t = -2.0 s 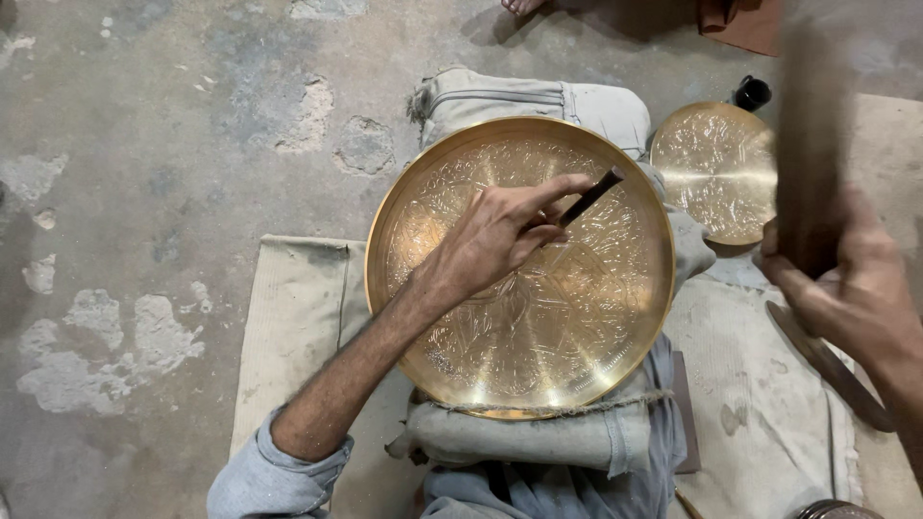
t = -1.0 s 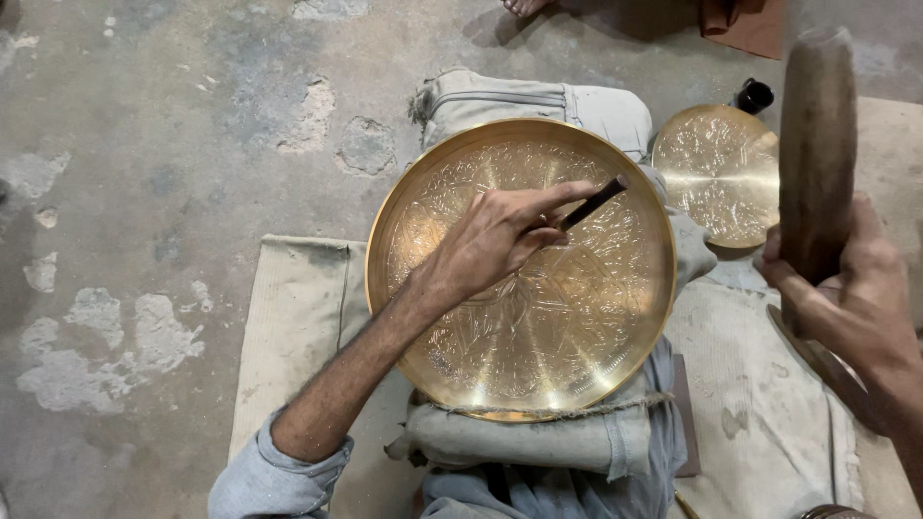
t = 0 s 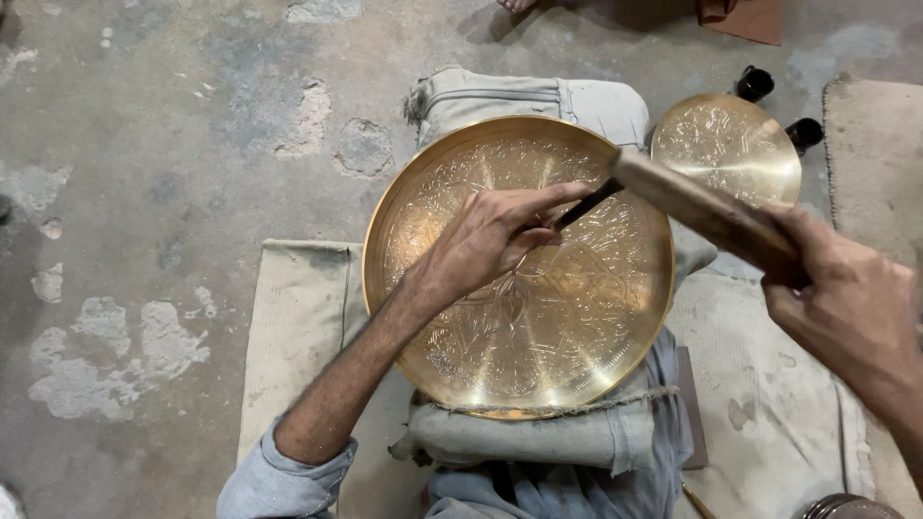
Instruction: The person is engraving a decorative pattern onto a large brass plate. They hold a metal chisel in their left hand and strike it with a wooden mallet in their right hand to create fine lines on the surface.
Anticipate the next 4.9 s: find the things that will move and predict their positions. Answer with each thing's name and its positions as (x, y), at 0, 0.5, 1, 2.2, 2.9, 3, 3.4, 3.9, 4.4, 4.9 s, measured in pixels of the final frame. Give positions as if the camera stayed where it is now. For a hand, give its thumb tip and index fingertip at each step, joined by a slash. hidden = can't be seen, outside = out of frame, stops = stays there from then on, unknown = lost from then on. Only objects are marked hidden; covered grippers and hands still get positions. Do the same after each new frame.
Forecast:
long wooden mallet: (721, 221) (735, 199) (721, 194) (760, 175) (730, 188) (727, 172) (777, 148) (752, 156) (697, 172) (750, 129)
left hand: (555, 243)/(587, 190) (545, 236)/(568, 186) stops
right hand: (783, 278)/(776, 217) (739, 280)/(776, 206) (742, 260)/(768, 194) (751, 273)/(772, 197) (756, 258)/(782, 190) (751, 260)/(779, 183) (740, 249)/(773, 200) (738, 242)/(773, 189) (739, 246)/(752, 185) (729, 232)/(761, 191)

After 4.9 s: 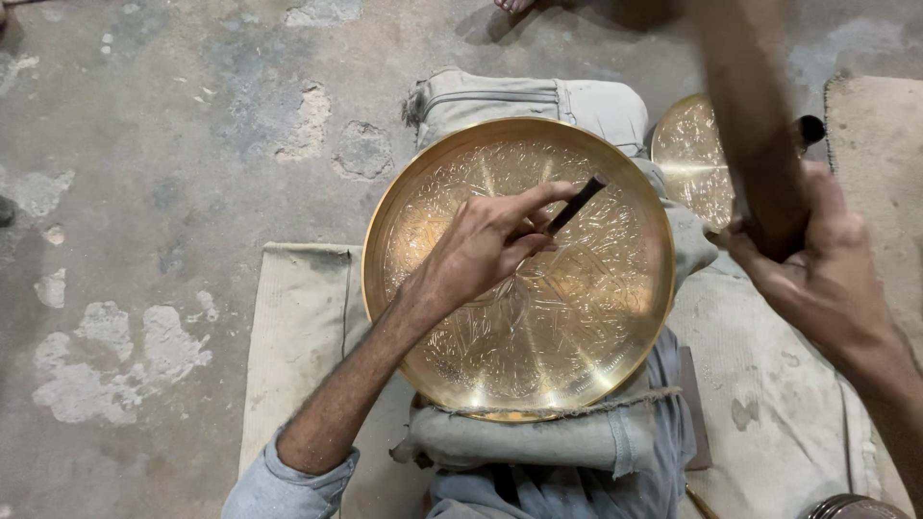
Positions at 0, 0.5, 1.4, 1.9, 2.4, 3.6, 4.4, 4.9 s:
long wooden mallet: (750, 127) (714, 139) (674, 183) (669, 186) (656, 186) (711, 165) (708, 184) (716, 177)
right hand: (731, 231)/(762, 190) (734, 232)/(756, 169) (755, 236)/(757, 187) (752, 246)/(748, 196) (740, 252)/(733, 201) (722, 261)/(739, 196) (752, 237)/(774, 179) (745, 245)/(762, 188)

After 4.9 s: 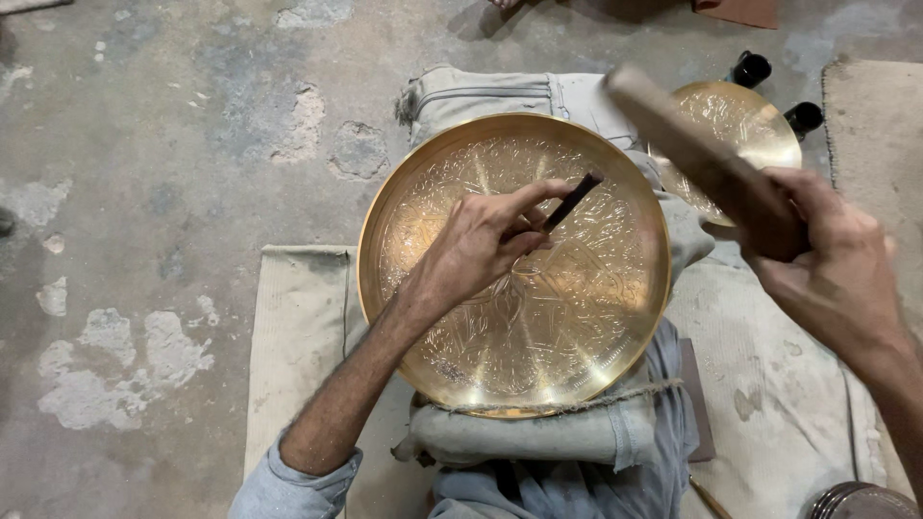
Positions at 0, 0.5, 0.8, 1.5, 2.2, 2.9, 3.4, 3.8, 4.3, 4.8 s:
dark metal chisel: (560, 212) (559, 212) (561, 217) (559, 222) (549, 211) (375, 268) (372, 244) (386, 247) (419, 255) (509, 263)
long wooden mallet: (712, 167) (701, 179) (705, 190) (700, 223) (725, 268) (767, 423) (714, 381) (695, 295) (686, 233) (728, 390)
left hand: (543, 237)/(568, 192) (545, 242)/(566, 187) (544, 245)/(567, 192) (542, 250)/(566, 199) (544, 228)/(565, 193) (397, 297)/(375, 251) (396, 271)/(364, 222) (408, 270)/(379, 223) (433, 283)/(413, 227) (508, 294)/(515, 240)
right hand: (743, 234)/(758, 177) (748, 244)/(766, 178) (763, 231)/(770, 178) (753, 274)/(756, 220) (767, 302)/(761, 257) (673, 429)/(704, 416) (632, 406)/(651, 398) (639, 340)/(643, 338) (636, 289)/(654, 284) (644, 406)/(658, 404)

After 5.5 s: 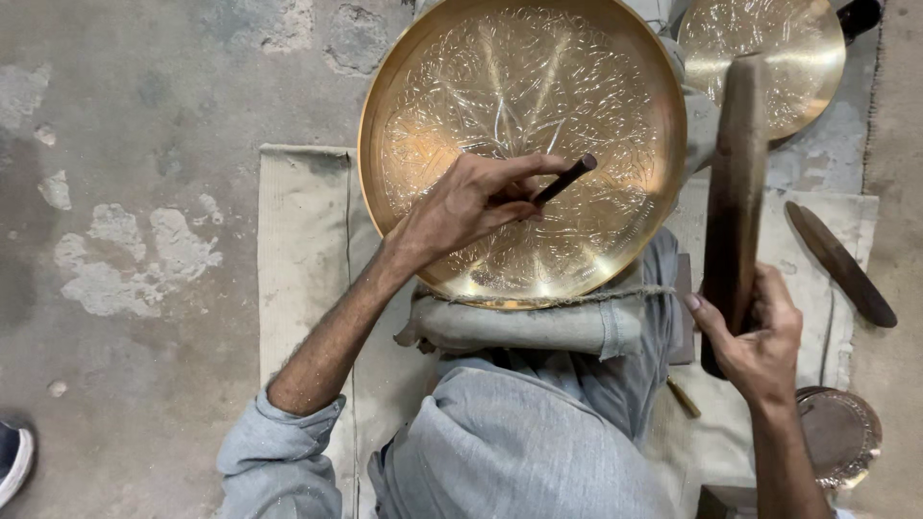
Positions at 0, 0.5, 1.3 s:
long wooden mallet: (733, 216) (726, 171) (737, 187)
right hand: (695, 297)/(725, 268) (699, 256)/(752, 199) (754, 247)/(770, 175)

